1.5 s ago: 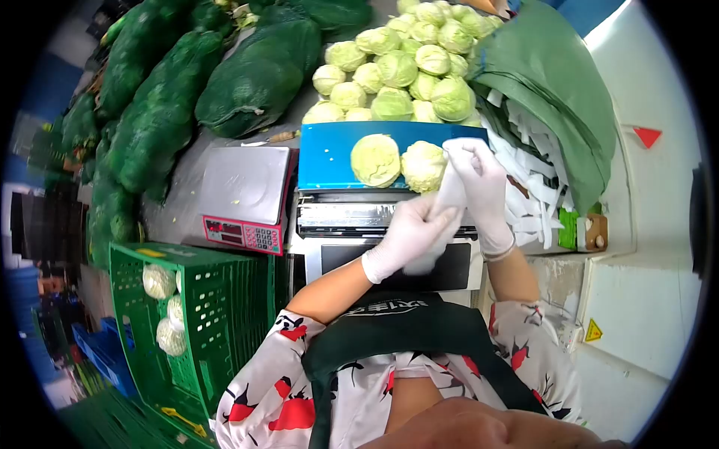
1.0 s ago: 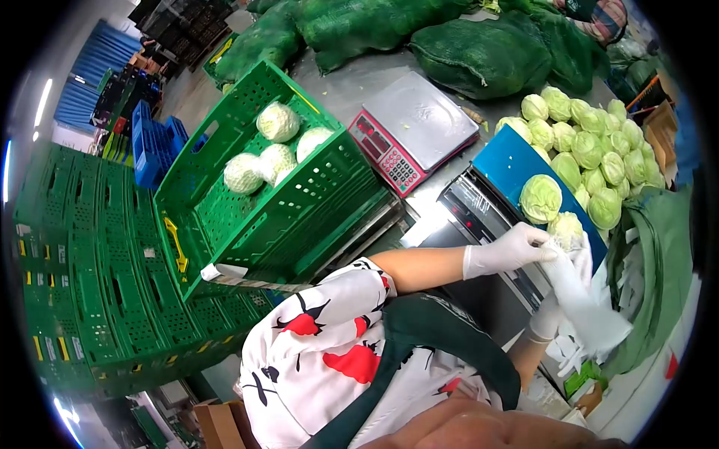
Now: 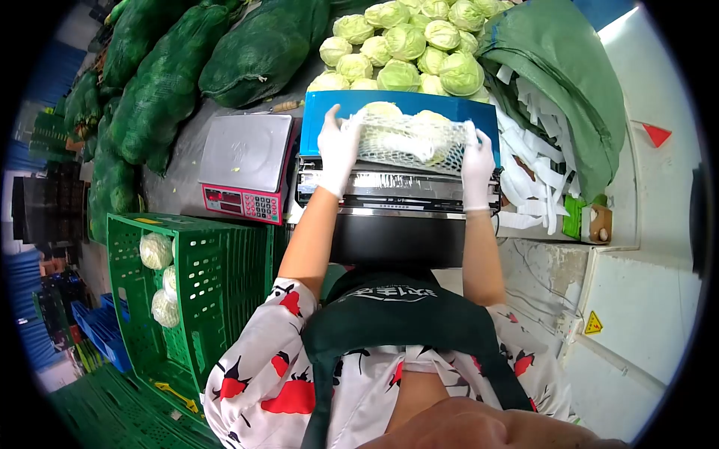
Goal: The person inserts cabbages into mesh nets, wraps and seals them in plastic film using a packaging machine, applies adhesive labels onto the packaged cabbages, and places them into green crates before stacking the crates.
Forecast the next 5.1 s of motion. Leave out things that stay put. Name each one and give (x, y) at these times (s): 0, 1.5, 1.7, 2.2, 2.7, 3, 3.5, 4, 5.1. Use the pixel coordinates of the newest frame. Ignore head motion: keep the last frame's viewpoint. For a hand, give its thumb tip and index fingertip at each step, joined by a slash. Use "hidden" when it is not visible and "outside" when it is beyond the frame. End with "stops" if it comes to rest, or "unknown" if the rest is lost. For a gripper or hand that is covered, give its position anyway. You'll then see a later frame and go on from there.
pale green cabbage: (380, 126) (391, 135) (389, 129) (389, 129) (389, 114) (390, 166) (377, 247) (375, 269) (179, 263)
pale green cabbage: (430, 135) (440, 139) (442, 135) (442, 135) (440, 121) (446, 172) (427, 248) (427, 267) (253, 284)
white foam mesh net: (409, 140) (415, 133) (414, 128) (414, 128) (414, 120) (418, 169) (402, 245) (401, 267) (210, 276)
clear plastic film: hidden hidden hidden (412, 192) (413, 134) (418, 170) (401, 238) (401, 266) (210, 276)
left hand: (360, 115)/(340, 109) (381, 110)/(384, 102) (331, 136)/(316, 115) (339, 201)/(346, 196) (393, 134)/(376, 90) (371, 150)/(383, 152) (354, 239)/(371, 246) (338, 259)/(347, 259) (198, 308)/(190, 267)
right hand: (468, 128)/(475, 135) (452, 103)/(445, 102) (484, 137)/(496, 129) (496, 211)/(491, 212) (438, 142)/(453, 103) (458, 163)/(445, 167) (448, 248)/(432, 253) (465, 261)/(462, 267) (278, 290)/(255, 243)

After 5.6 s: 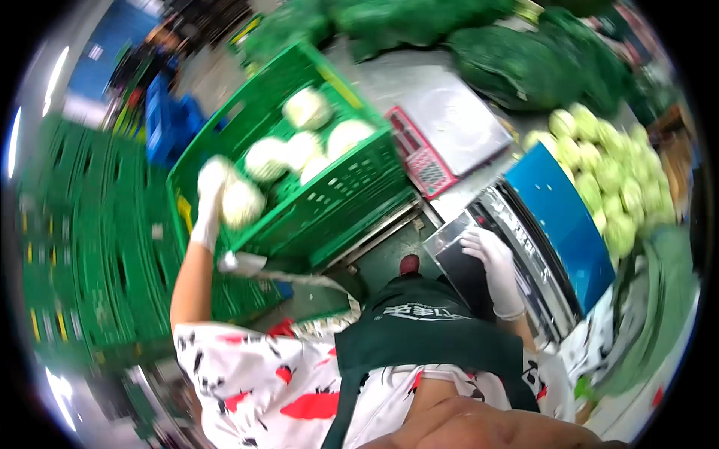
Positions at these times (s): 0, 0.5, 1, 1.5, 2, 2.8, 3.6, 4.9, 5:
pale green cabbage: (239, 202) (259, 193) stops
white foam mesh net: (239, 202) (264, 193) stops
pale green cabbage: (586, 191) (586, 191) (593, 193) (557, 140) (467, 111) (454, 123) (454, 123) (580, 213) (579, 234)
white foam mesh net: hidden hidden hidden hidden (644, 300) (521, 258) (480, 167) (582, 208) (582, 228)
clear plastic film: (239, 202) (264, 193) stops
left hand: (220, 182)/(221, 177) (320, 124)/(318, 88) (596, 211)/(601, 171) (571, 148)/(563, 125) (483, 124)/(462, 87) (526, 220)/(533, 194) (429, 152)/(456, 148) (582, 182)/(592, 189) (588, 199)/(596, 204)
right hand: (483, 237)/(470, 230) (495, 256)/(490, 246) (610, 306)/(610, 302) (603, 298)/(605, 295) (664, 305)/(668, 300) (544, 205)/(548, 198) (518, 161)/(504, 165) (577, 222)/(592, 216) (576, 239)/(592, 237)

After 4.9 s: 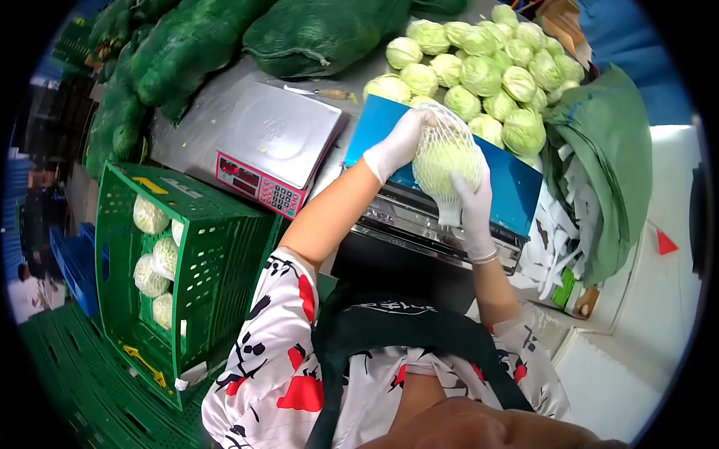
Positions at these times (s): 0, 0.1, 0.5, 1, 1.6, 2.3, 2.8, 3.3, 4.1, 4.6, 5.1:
pale green cabbage: (446, 166) (461, 183) (468, 177) (468, 177) (456, 235) (411, 287) (404, 308) (391, 330) hidden hidden hidden
white foam mesh net: (446, 159) (462, 175) (468, 176) (468, 176) (456, 235) (411, 287) (404, 308) (391, 330) hidden hidden hidden
clear plastic film: hidden hidden (416, 222) (430, 249) (439, 229) (407, 280) (404, 305) (406, 311) hidden hidden hidden
left hand: (435, 123)/(455, 121) (457, 131)/(471, 131) (355, 198)/(341, 165) (358, 265)/(391, 232) (447, 237)/(438, 216) (368, 291)/(376, 275) (384, 311)/(388, 305) (384, 325)/(405, 307) (114, 313)/(110, 281) (526, 147)/(512, 96) (536, 128)/(516, 107)
right hand: (450, 174)/(472, 149) (461, 189)/(485, 170) (502, 237)/(531, 238) (543, 330)/(535, 331) (472, 249)/(462, 242) (463, 308)/(453, 315) (401, 311)/(398, 306) (426, 280)/(427, 264) (426, 267)/(416, 262) (549, 241)/(550, 240) (527, 255)/(534, 253)

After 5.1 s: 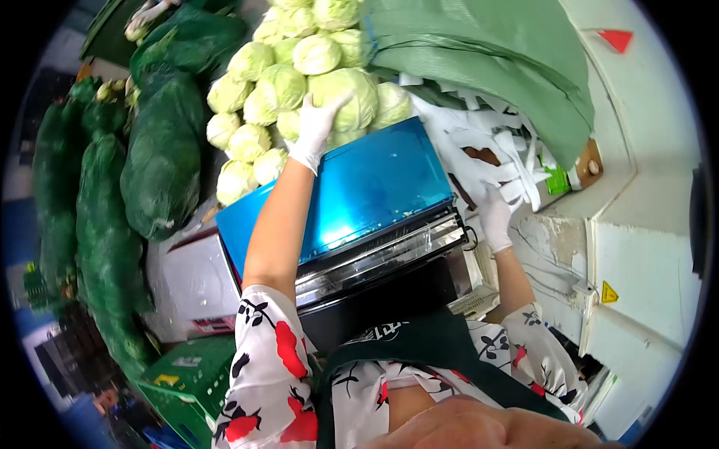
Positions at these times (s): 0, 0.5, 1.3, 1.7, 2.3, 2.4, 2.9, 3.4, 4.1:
large pale green cabbage: (346, 99) (195, 280) (205, 283) (205, 283) (205, 283) (205, 283) (229, 330) (290, 250) (325, 212)
white foam mesh net: (470, 180) (464, 155) (327, 338) (291, 378) (230, 307) (212, 297) (226, 316) (292, 243) (324, 210)
left hand: (349, 93)/(325, 86) (189, 286)/(177, 281) (266, 357)/(250, 325) (237, 391)/(243, 381) (222, 350)/(214, 339) (201, 338)/(197, 328) (198, 336)/(199, 318) (226, 242)/(237, 226) (284, 297)/(254, 285)
right hand: (477, 196)/(484, 186) (534, 168)/(536, 149) (245, 352)/(232, 342) (262, 387)/(264, 382) (194, 295)/(200, 283) (176, 278)/(189, 263) (175, 313)/(191, 301) (274, 257)/(271, 220) (409, 248)/(420, 227)

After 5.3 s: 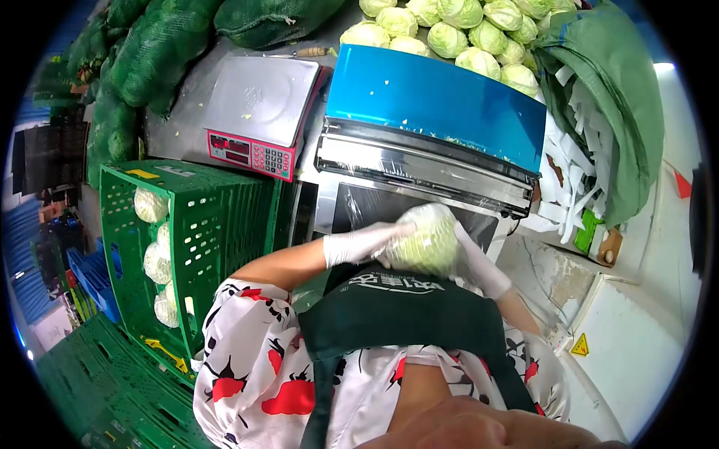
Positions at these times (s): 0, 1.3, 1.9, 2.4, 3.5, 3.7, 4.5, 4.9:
large pale green cabbage: (425, 239) (428, 272) (140, 273) (146, 280) stops
white foam mesh net: (425, 239) (428, 272) (140, 273) (146, 280) stops
pale green cabbage: (460, 9) (460, 9) (460, 9) (460, 9) (377, 10) (283, 58) (272, 89) (272, 89)
white foam mesh net: hidden hidden hidden hidden (573, 168) (572, 153) (375, 151) (377, 225)
clear plastic film: (418, 228) (430, 262) (141, 272) (146, 280) stops
left hand: (411, 228)/(417, 243) (402, 214)/(395, 182) (129, 315)/(124, 291) (245, 147)/(242, 114) (371, 1)/(372, 0) (296, 55)/(270, 45) (364, 165)/(311, 106) (306, 170)/(303, 124)
right hand: (453, 212)/(426, 212) (452, 228)/(449, 214) (415, 202)/(401, 193) (451, 201)/(440, 197) (573, 180)/(576, 186) (587, 180)/(587, 182) (401, 126)/(410, 95) (378, 110)/(362, 109)

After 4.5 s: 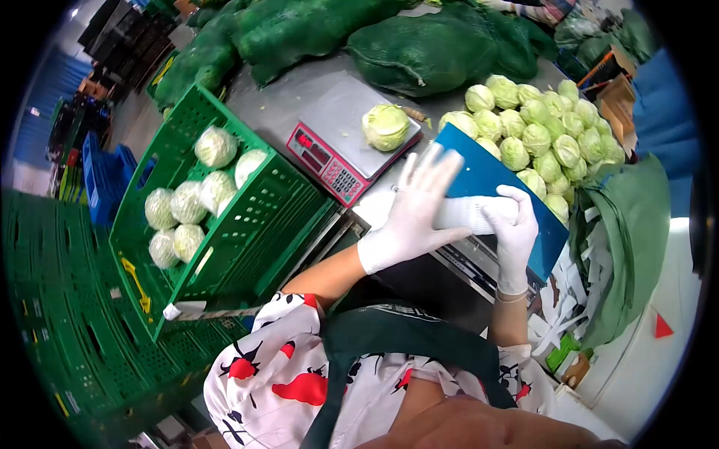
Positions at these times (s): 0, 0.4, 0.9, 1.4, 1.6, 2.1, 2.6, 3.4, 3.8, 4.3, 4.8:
pale green cabbage: (385, 127) (385, 127) (385, 127) (385, 127) (385, 127) (389, 148) (432, 177) (508, 225) (513, 220) (513, 220) (492, 262)
white foam mesh net: (463, 213) (438, 266) (457, 201) (408, 195) (401, 160) (388, 137) (432, 170) (512, 221) (514, 216) (514, 216) (492, 263)
clear plastic film: hidden hidden hidden hidden hidden hidden hidden hidden (471, 247) (534, 222) (493, 260)
left hand: (465, 217)/(464, 164) (427, 201)/(434, 170) (406, 195)/(417, 193) (347, 173)/(385, 168) (356, 160)/(363, 153) (372, 124)/(387, 119) (404, 140)/(426, 137) (513, 211)/(508, 194) (428, 210)/(425, 178) (505, 236)/(522, 155) (494, 262)/(490, 249)
right hand: (491, 205)/(503, 189) (484, 188)/(472, 182) (445, 214)/(444, 195) (461, 182)/(449, 181) (434, 132)/(449, 138) (408, 98)/(404, 111) (461, 138)/(447, 132) (536, 222)/(529, 214) (516, 279)/(534, 281) (573, 275)/(586, 252) (510, 275)/(498, 263)

